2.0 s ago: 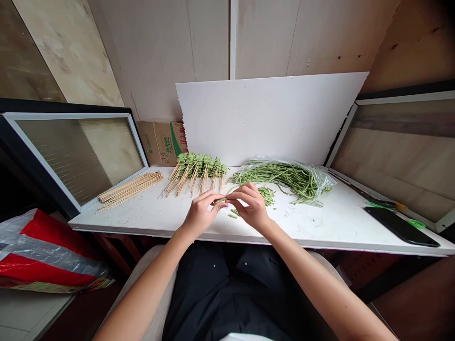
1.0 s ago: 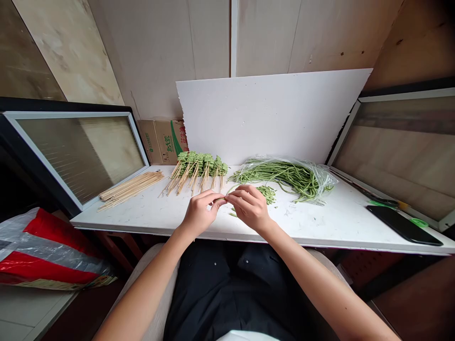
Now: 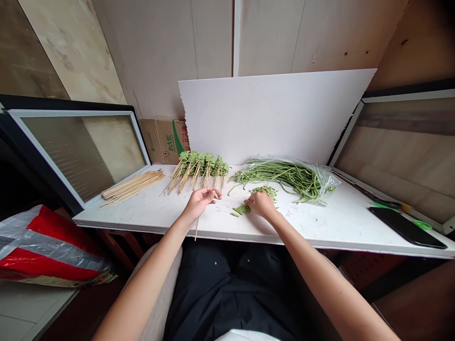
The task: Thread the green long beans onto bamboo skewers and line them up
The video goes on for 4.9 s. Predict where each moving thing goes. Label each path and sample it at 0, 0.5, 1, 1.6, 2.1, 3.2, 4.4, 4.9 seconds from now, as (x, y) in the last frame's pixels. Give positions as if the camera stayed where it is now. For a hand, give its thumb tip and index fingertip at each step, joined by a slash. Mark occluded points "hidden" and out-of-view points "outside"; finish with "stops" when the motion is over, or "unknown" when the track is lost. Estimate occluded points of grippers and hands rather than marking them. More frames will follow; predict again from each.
bamboo skewer with bean pieces: (198, 217) (199, 217) (198, 218) (189, 208) (189, 190) (202, 188) stops
short green bean piece: (215, 195) (207, 199) (201, 202) (194, 205) (199, 188) (213, 187) stops
short green bean piece: (247, 204) (224, 200) (202, 198) (196, 203) (201, 187) (215, 186) stops
short green bean piece: hidden hidden hidden (237, 188) (245, 180) (246, 178) stops
left hand: (218, 190)/(219, 194) (226, 198)/(224, 197) (207, 206)/(201, 208) (184, 214)/(182, 214) (182, 193)/(183, 194) (193, 190)/(196, 192) stops
right hand: (246, 200)/(248, 205) (223, 202)/(224, 201) (229, 197)/(230, 198) (237, 190)/(236, 189) (248, 181)/(247, 178) stops

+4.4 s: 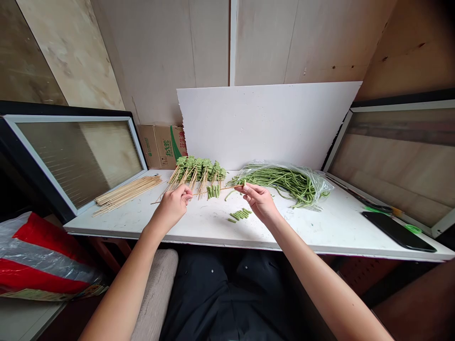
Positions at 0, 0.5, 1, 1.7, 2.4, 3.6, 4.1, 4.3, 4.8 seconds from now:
short green bean piece: (208, 192) (209, 191) (210, 191) (217, 197) hidden hidden hidden hidden hidden
short green bean piece: (210, 192) (211, 191) (212, 190) (219, 196) hidden hidden hidden hidden hidden
short green bean piece: (243, 185) (245, 183) (246, 184) (231, 194) (226, 188) (224, 189) hidden hidden hidden
short green bean piece: hidden hidden hidden hidden (249, 199) (244, 192) (252, 179) stops
right hand: (244, 187)/(242, 185) (245, 185)/(243, 183) (246, 186)/(246, 187) (231, 197)/(233, 199) (253, 204)/(246, 204) (244, 196)/(243, 197) (255, 181)/(250, 177) (253, 182)/(247, 176) (252, 180)/(248, 180)

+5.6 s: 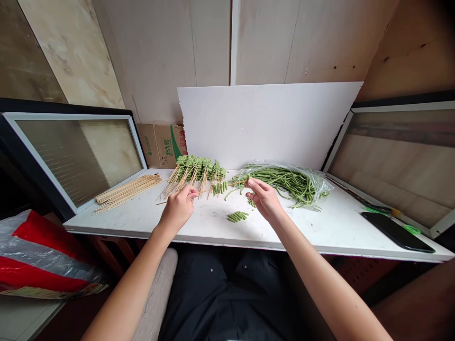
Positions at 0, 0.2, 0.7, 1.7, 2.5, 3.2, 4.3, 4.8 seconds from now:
short green bean piece: (248, 179) (248, 180) (247, 183) (229, 186) hidden hidden hidden hidden
short green bean piece: hidden hidden hidden (254, 200) (247, 185) stops
right hand: (249, 181)/(247, 180) (249, 181)/(247, 181) (245, 184)/(245, 186) (241, 202)/(242, 202) (247, 187)/(245, 186) (252, 183)/(250, 187) (251, 181)/(247, 183) (249, 182)/(246, 184)

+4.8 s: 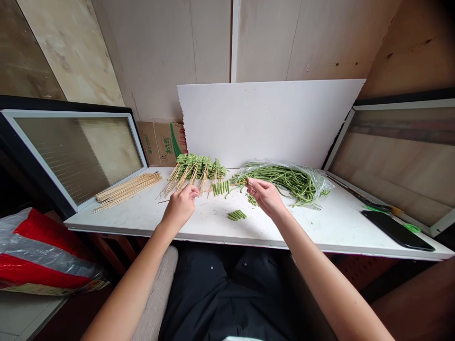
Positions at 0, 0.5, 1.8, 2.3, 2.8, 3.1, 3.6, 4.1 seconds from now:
short green bean piece: (247, 181) (247, 180) (235, 188) (229, 184) (230, 184) hidden hidden hidden
short green bean piece: hidden hidden hidden (241, 214) (242, 212) (247, 187) (251, 180) (249, 181)
right hand: (250, 180)/(247, 182) (248, 179)/(246, 180) (237, 187)/(236, 190) (240, 213)/(242, 214) (241, 213)/(241, 210) (248, 189)/(246, 191) (253, 181)/(249, 181) (251, 180)/(245, 183)

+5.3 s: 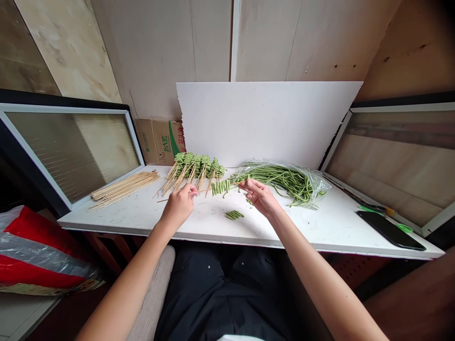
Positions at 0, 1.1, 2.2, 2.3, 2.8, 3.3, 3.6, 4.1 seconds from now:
short green bean piece: hidden (238, 214) (237, 213) (237, 214) (240, 193) (248, 182) stops
right hand: (248, 183)/(246, 184) (245, 183)/(244, 186) (238, 215)/(239, 214) (238, 215)/(238, 214) (238, 196)/(239, 196) (248, 183)/(246, 183) (247, 183)/(247, 186) (247, 183)/(248, 188)

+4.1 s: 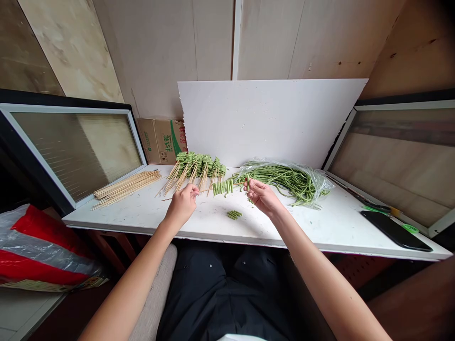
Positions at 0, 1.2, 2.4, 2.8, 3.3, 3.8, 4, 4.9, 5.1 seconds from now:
short green bean piece: (248, 182) (247, 182) (245, 180) (243, 183) (236, 188) (229, 181) (229, 181) (233, 184) (233, 184)
short green bean piece: hidden hidden hidden hidden (237, 213) (237, 213) (237, 214) (248, 183) (249, 182)
right hand: (249, 182)/(249, 187) (248, 182)/(246, 183) (245, 182)/(244, 182) (243, 183)/(242, 184) (237, 186)/(236, 190) (236, 212)/(237, 212) (237, 217)/(237, 216) (250, 184)/(246, 184) (251, 184)/(246, 184)

